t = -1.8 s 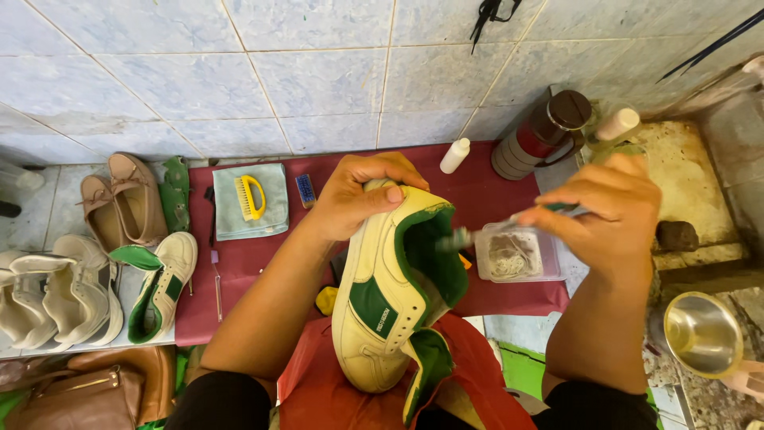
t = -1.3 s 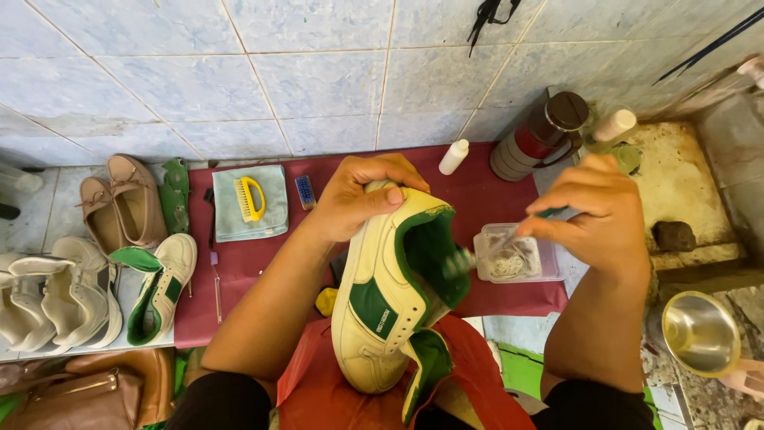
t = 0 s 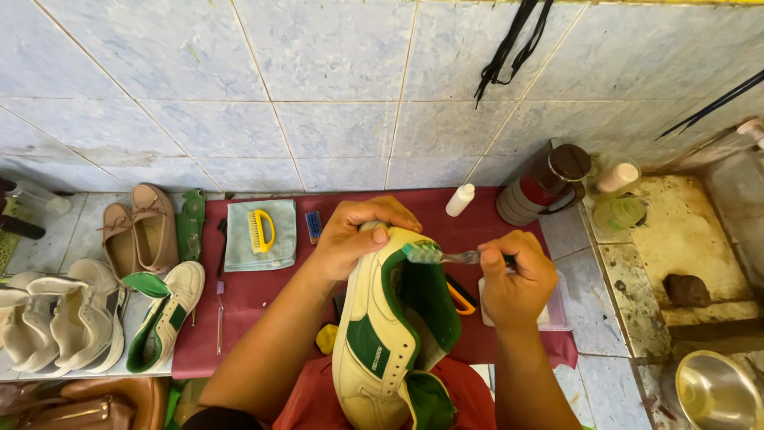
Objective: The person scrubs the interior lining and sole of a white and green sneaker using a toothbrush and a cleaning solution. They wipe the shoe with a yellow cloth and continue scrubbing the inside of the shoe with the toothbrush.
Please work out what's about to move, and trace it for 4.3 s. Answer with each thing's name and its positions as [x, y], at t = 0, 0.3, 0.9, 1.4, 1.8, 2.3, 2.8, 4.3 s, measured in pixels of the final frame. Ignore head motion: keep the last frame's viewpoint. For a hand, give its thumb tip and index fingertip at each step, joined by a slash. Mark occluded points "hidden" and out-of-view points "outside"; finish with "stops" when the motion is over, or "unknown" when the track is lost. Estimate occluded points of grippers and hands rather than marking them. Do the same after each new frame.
green-bristled toothbrush: [461, 257] [453, 256] [474, 248] [480, 246] [483, 248] [490, 248] [497, 247] [532, 244]
left hand: [389, 241]/[416, 232] [389, 238]/[415, 229] [397, 240]/[424, 229] [404, 241]/[427, 233] [404, 242]/[429, 232] [410, 244]/[434, 234] [400, 245]/[424, 233] [374, 237]/[404, 228]
right hand: [487, 256]/[482, 260] [482, 249]/[481, 253] [498, 241]/[497, 243] [497, 239]/[502, 246] [502, 242]/[507, 249] [506, 243]/[515, 248] [514, 241]/[519, 245] [551, 247]/[519, 261]

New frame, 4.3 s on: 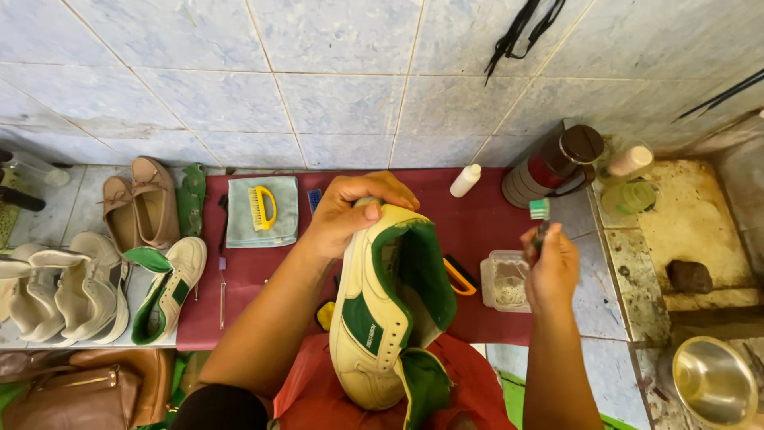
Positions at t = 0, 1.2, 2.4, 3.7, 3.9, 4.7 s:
white and green sneaker: [388, 306] [374, 248] [375, 266] [406, 277] [405, 281] [410, 311]
green-bristled toothbrush: [541, 227] [532, 293] [533, 288] [520, 320] [529, 317] [514, 320]
left hand: [380, 217]/[411, 208] [342, 193]/[359, 191] [330, 196]/[359, 203] [376, 206]/[401, 210] [374, 209]/[401, 213] [377, 218]/[409, 214]
right hand: [559, 230]/[526, 244] [528, 325]/[537, 310] [525, 319]/[540, 305] [517, 345]/[517, 349] [526, 341]/[522, 344] [520, 331]/[516, 341]

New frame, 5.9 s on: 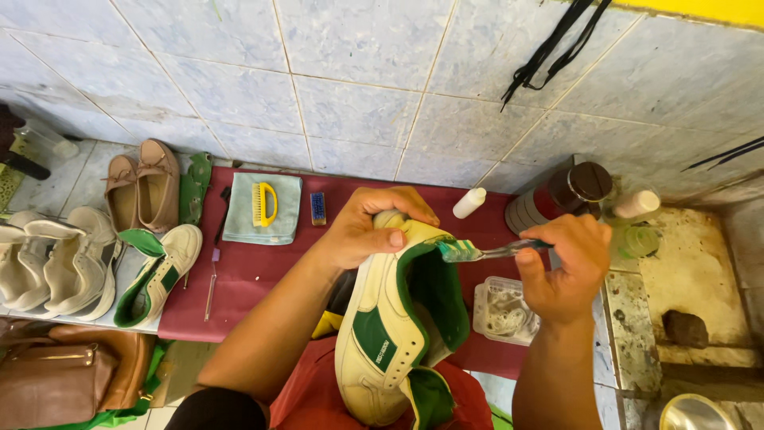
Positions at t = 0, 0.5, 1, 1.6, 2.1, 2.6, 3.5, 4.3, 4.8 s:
white and green sneaker: [394, 322] [393, 325] [399, 326] [392, 327] [392, 326] [392, 330] [396, 329] [390, 334] [389, 340]
green-bristled toothbrush: [497, 251] [496, 253] [471, 263] [474, 264] [459, 266] [481, 255] [495, 255] [485, 279] [492, 281]
left hand: [405, 248]/[431, 227] [409, 253]/[433, 233] [423, 254]/[446, 234] [419, 249]/[437, 234] [416, 250]/[439, 234] [413, 250]/[437, 235] [415, 249]/[438, 236] [402, 252]/[423, 239] [399, 258]/[424, 244]
right hand: [517, 261]/[522, 247] [518, 261]/[517, 253] [492, 270]/[503, 252] [506, 278]/[515, 249] [482, 271]/[496, 250] [501, 265]/[509, 250] [511, 268]/[512, 258] [506, 281]/[529, 281] [513, 287]/[536, 284]

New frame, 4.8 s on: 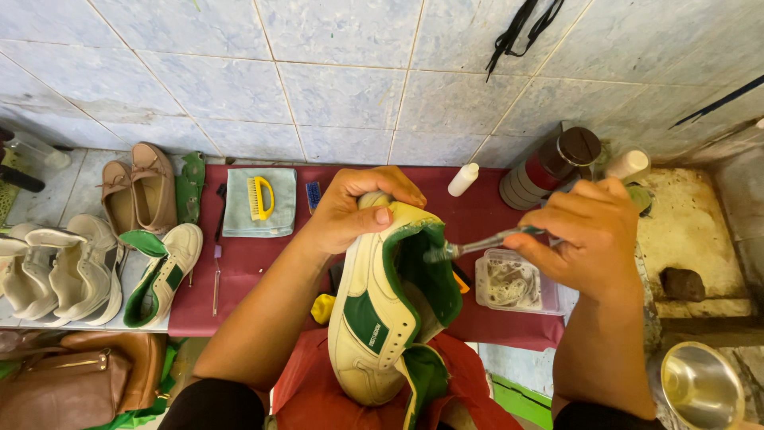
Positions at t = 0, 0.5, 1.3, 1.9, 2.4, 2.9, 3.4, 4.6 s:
green-bristled toothbrush: [485, 242] [493, 230] [466, 232] [457, 234] [433, 242] [427, 247] [429, 248] [460, 241]
right hand: [504, 245]/[527, 242] [507, 238]/[541, 216] [500, 242]/[511, 216] [488, 239]/[499, 219] [471, 245]/[480, 227] [460, 248]/[467, 230] [462, 245]/[466, 233] [497, 249]/[502, 223]

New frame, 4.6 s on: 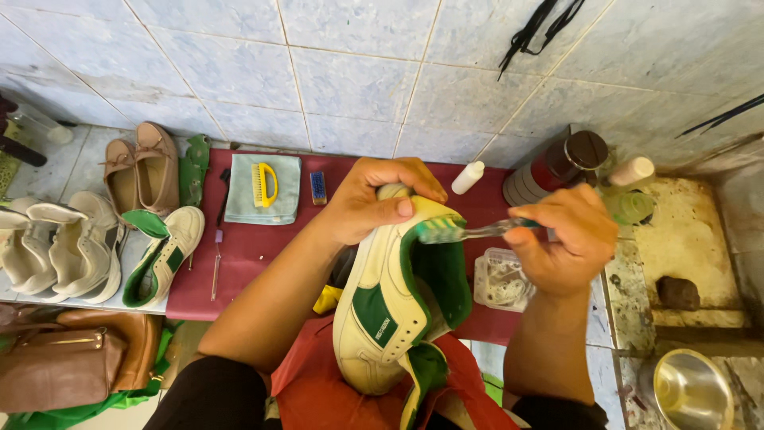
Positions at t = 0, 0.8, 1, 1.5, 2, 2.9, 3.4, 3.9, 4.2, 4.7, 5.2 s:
white and green sneaker: [394, 294] [386, 289] [394, 286] [393, 283] [348, 265] [337, 244] [365, 269] [386, 295] [384, 299] [374, 295] [380, 296]
green-bristled toothbrush: [480, 231] [508, 221] [487, 233] [488, 205] [402, 203] [390, 182] hidden hidden hidden hidden hidden
yellow and grey cloth: [333, 287] [333, 287] [333, 287] [333, 287] [333, 287] [408, 231] [449, 200] [440, 215] [439, 231] [454, 188] [514, 177]
left hand: [415, 214]/[434, 206] [397, 209]/[420, 196] [413, 207]/[434, 197] [396, 204]/[420, 196] [307, 192]/[334, 187] [301, 173]/[326, 167] [359, 186]/[378, 179] [424, 202]/[423, 204] [420, 202]/[415, 213] [390, 201]/[404, 197] [392, 203]/[405, 200]
right hand: [510, 243]/[514, 219] [524, 236]/[537, 222] [508, 249]/[521, 227] [492, 233]/[502, 222] [408, 243]/[408, 235] [372, 261]/[362, 250] [476, 267]/[472, 240] [417, 199]/[437, 200] [428, 216]/[443, 224] [514, 152]/[517, 133] [597, 120]/[606, 120]

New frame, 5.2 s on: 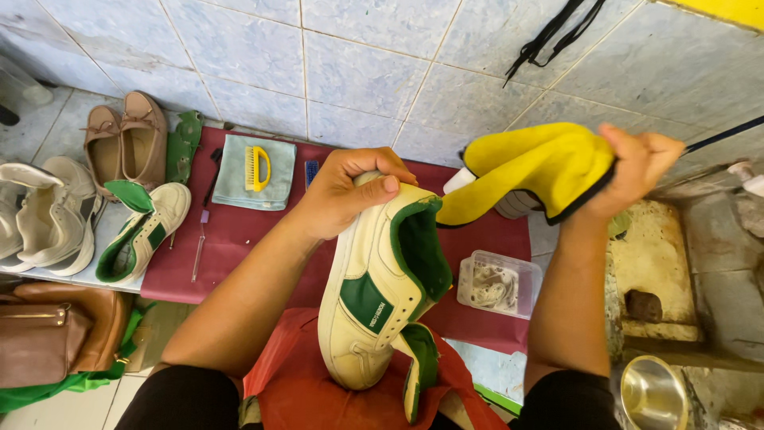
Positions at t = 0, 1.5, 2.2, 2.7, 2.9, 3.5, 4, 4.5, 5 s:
white and green sneaker: [380, 282] [379, 279] [383, 277] [385, 277] [386, 278] [390, 285] [392, 291] [391, 300] [392, 291]
yellow and grey cloth: [537, 167] [462, 191] [469, 210] [487, 215] [481, 210] [499, 206] [504, 231] [495, 229] [537, 196]
left hand: [401, 190]/[412, 189] [418, 186]/[415, 198] [417, 181]/[414, 191] [428, 186]/[426, 194] [433, 184]/[427, 195] [435, 198]/[438, 196] [430, 203]/[436, 201] [430, 208]/[433, 220] [416, 197]/[431, 200]
right hand: [597, 132]/[605, 132] [500, 209]/[494, 208] [436, 233]/[423, 228] [416, 240]/[421, 259] [409, 236]/[410, 242] [422, 230]/[407, 236] [434, 250]/[427, 253] [436, 236]/[446, 223] [433, 216]/[444, 210]

